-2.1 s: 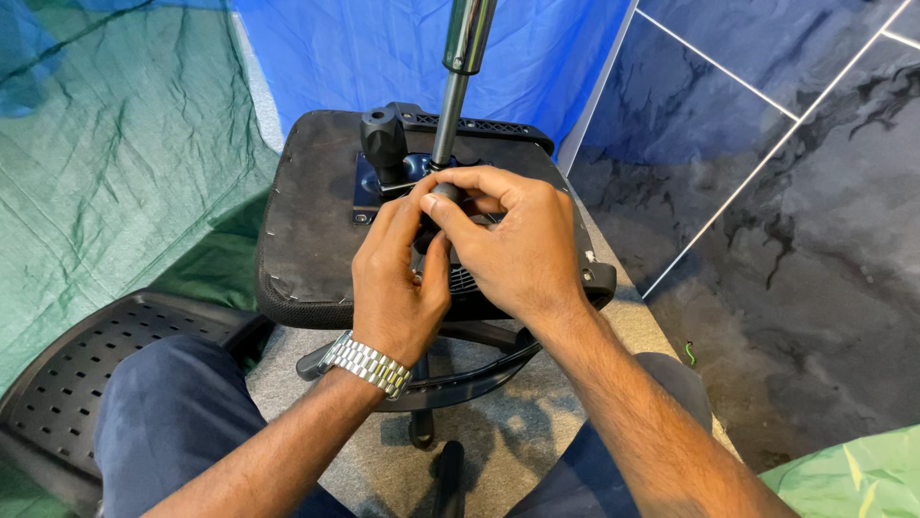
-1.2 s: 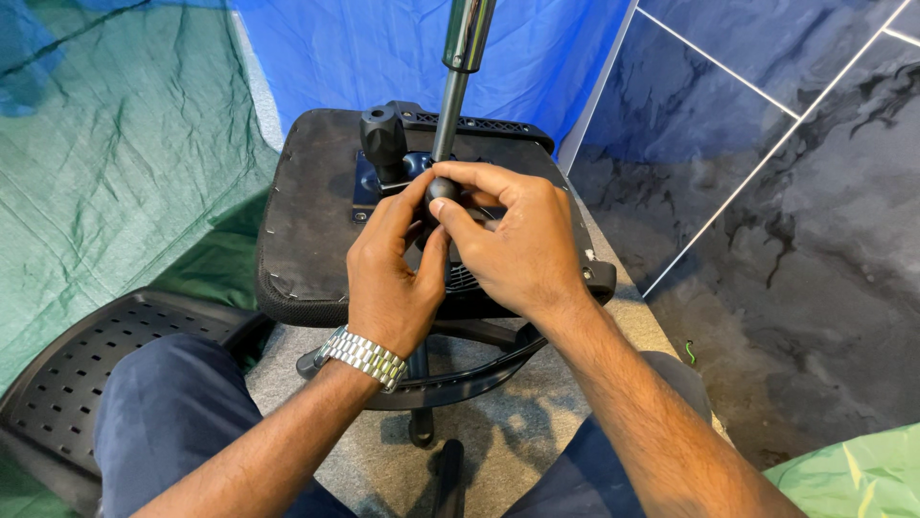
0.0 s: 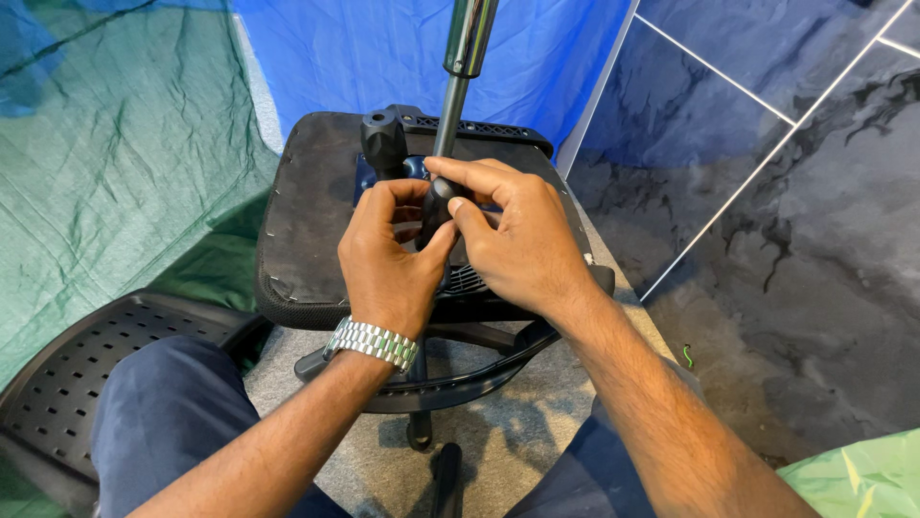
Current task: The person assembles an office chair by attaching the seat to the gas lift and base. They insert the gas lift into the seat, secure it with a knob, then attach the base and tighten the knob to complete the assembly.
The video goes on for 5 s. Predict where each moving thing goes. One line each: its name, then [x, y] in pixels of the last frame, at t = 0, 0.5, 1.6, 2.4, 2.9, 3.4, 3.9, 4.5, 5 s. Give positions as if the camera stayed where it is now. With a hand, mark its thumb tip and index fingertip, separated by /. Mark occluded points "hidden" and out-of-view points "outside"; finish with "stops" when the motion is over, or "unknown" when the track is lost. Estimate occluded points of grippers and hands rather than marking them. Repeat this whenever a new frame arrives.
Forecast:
left hand: [455, 217]/[425, 194] [458, 219]/[429, 194] [455, 204]/[414, 174] [445, 216]/[416, 182] [444, 225]/[436, 177] [424, 248]/[421, 232] [420, 260]/[415, 255] [421, 252]/[416, 247] [415, 251]/[416, 240]
right hand: [457, 201]/[428, 161] [468, 206]/[437, 168] [427, 178]/[434, 153] [429, 212]/[432, 165] [440, 187]/[444, 139] [434, 187]/[442, 141] [429, 183]/[422, 140] [452, 170]/[449, 134] [442, 169]/[445, 135]

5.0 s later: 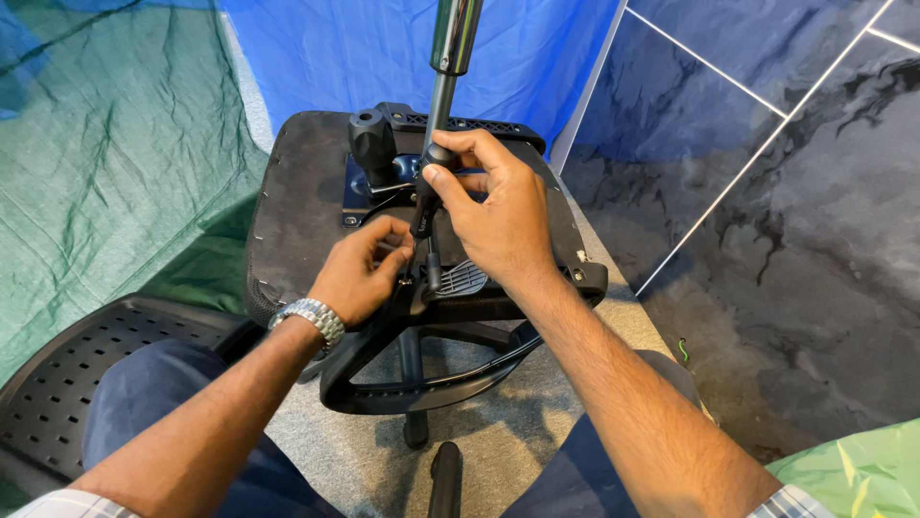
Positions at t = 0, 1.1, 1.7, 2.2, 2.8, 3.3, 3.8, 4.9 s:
left hand: [407, 253]/[408, 242] [439, 212]/[421, 142] [431, 205]/[414, 138] [436, 212]/[417, 154] [439, 210]/[419, 151] [442, 209]/[426, 179] [442, 208]/[423, 157] [424, 200]/[426, 156]
right hand: [430, 171]/[432, 137] [426, 180]/[442, 161] [431, 172]/[428, 138] [417, 167]/[453, 168] [429, 175]/[431, 139] [423, 174]/[454, 165] [425, 174]/[432, 139] [427, 188]/[423, 134]

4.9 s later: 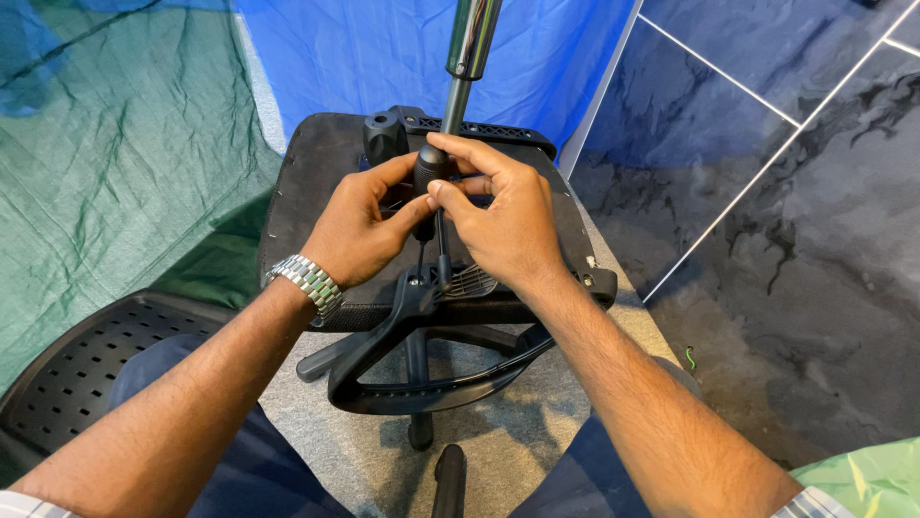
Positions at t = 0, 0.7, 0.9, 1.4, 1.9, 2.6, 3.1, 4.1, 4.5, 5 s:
left hand: [433, 201]/[436, 156] [440, 200]/[423, 165] [437, 198]/[426, 167] [447, 212]/[441, 157] [442, 211]/[447, 144] [444, 204]/[422, 166] [445, 203]/[428, 163] [453, 200]/[425, 168] [442, 198]/[427, 170] [451, 200]/[446, 168]
right hand: [437, 188]/[433, 135] [433, 181]/[456, 155] [443, 178]/[451, 118] [443, 174]/[455, 143] [445, 175]/[461, 153] [438, 178]/[436, 136] [439, 177]/[439, 135] [420, 167]/[459, 166] [432, 167]/[455, 155] [437, 168]/[453, 149]

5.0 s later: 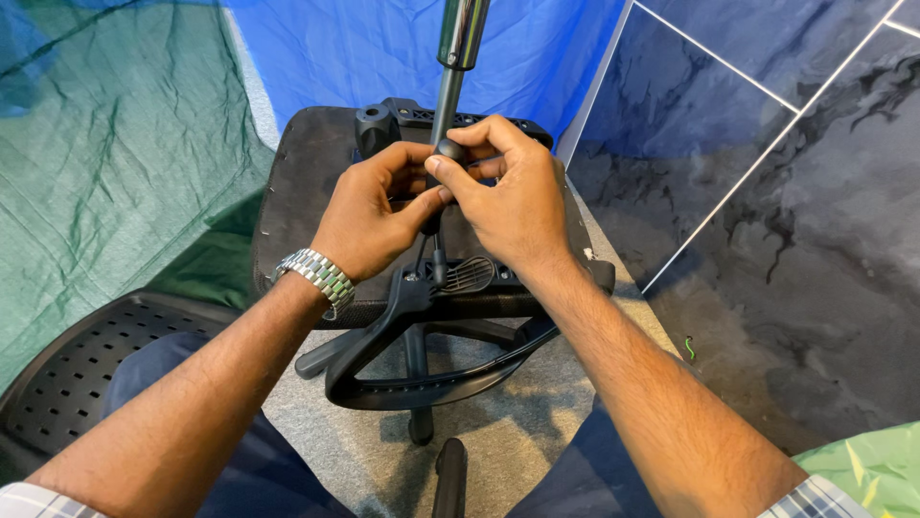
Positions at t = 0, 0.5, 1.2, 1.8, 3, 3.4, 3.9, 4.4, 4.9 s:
left hand: [448, 194]/[443, 161] [438, 197]/[433, 166] [436, 195]/[447, 149] [445, 207]/[442, 141] [448, 200]/[428, 165] [446, 199]/[424, 163] [457, 188]/[416, 170] [456, 191]/[421, 172] [459, 197]/[443, 163]
right hand: [433, 161]/[449, 142] [434, 178]/[451, 134] [431, 182]/[446, 132] [433, 167]/[446, 144] [442, 174]/[442, 143] [435, 169]/[441, 145] [438, 171]/[441, 145] [441, 171]/[448, 143] [450, 168]/[456, 138]

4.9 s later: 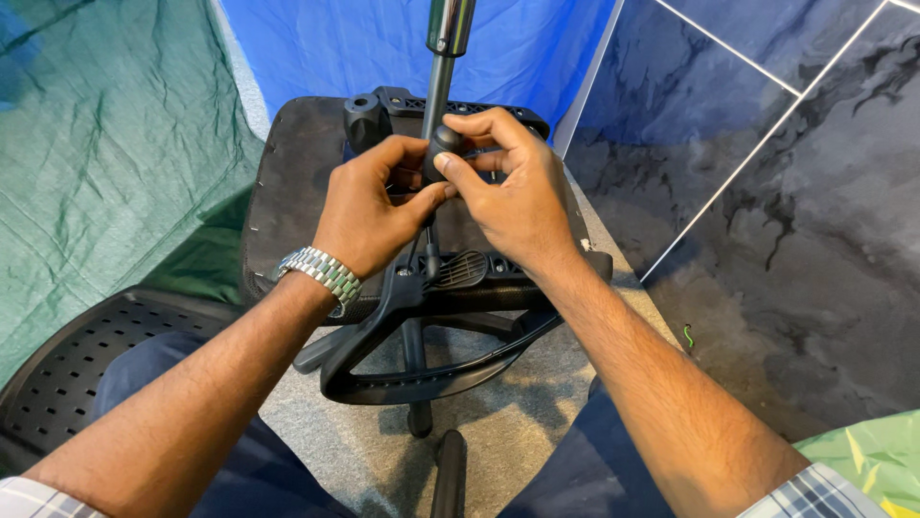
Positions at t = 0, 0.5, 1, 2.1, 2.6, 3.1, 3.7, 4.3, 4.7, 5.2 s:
black-handled screwdriver: [436, 178] [441, 174] [445, 182] [466, 252] [481, 246] [484, 243] [437, 263] [441, 281] [460, 284] [491, 269]
black office chair seat with armrests and gas lift: [414, 203] [414, 203] [414, 203] [414, 203] [413, 202] [416, 205] [403, 204] [394, 205] stops
left hand: [451, 189]/[434, 154] [445, 194]/[428, 162] [454, 201]/[429, 170] [339, 243]/[309, 201] [339, 255]/[311, 217] [364, 274]/[324, 229] [406, 301]/[350, 254] [442, 328]/[391, 269] [435, 325]/[394, 287] [384, 275]/[346, 230]
right hand: [441, 159]/[447, 128] [445, 165]/[465, 134] [430, 185]/[454, 137] [414, 246]/[414, 246] [432, 242]/[430, 246] [452, 245]/[435, 241] [439, 277]/[437, 278] [453, 305]/[431, 275] [473, 304]/[447, 271] [501, 293]/[489, 289]

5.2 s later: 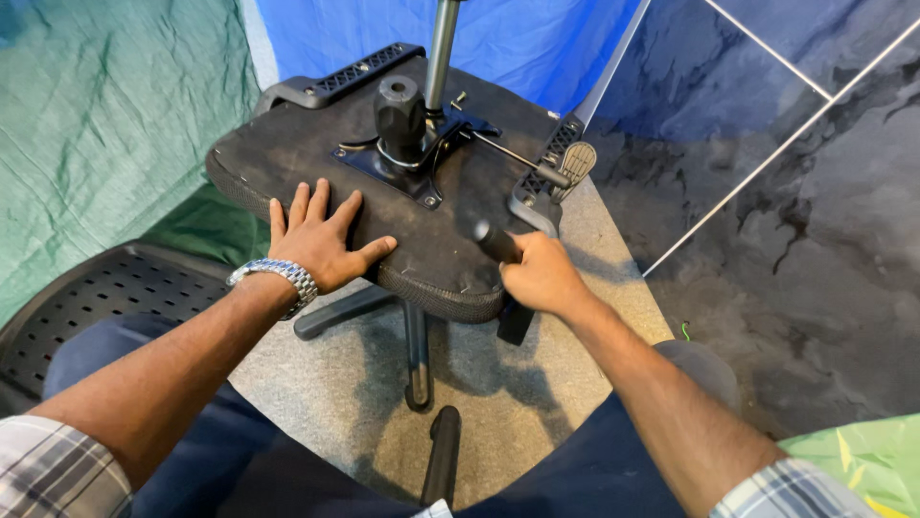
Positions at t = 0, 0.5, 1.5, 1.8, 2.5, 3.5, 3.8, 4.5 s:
black-handled screwdriver: [503, 248] [511, 246] [421, 326] [391, 354] [577, 213] [548, 261] [528, 277] [502, 267]
black office chair seat with armrests and gas lift: [410, 173] [406, 170] [432, 179] [441, 184] [437, 185] [437, 188] [436, 192] [443, 201]
left hand: [392, 245]/[356, 194] [400, 247]/[361, 193] [468, 270]/[459, 237] [456, 301]/[455, 245] [400, 298]/[421, 243] [379, 192]/[388, 152] [469, 275]/[490, 219] [468, 325]/[472, 279]
right hand: [511, 273]/[498, 268] [519, 273]/[501, 264] [446, 335]/[438, 326] [423, 355]/[408, 342] [569, 228]/[557, 218] [556, 284]/[547, 280] [532, 298]/[520, 293] [498, 286]/[486, 281]

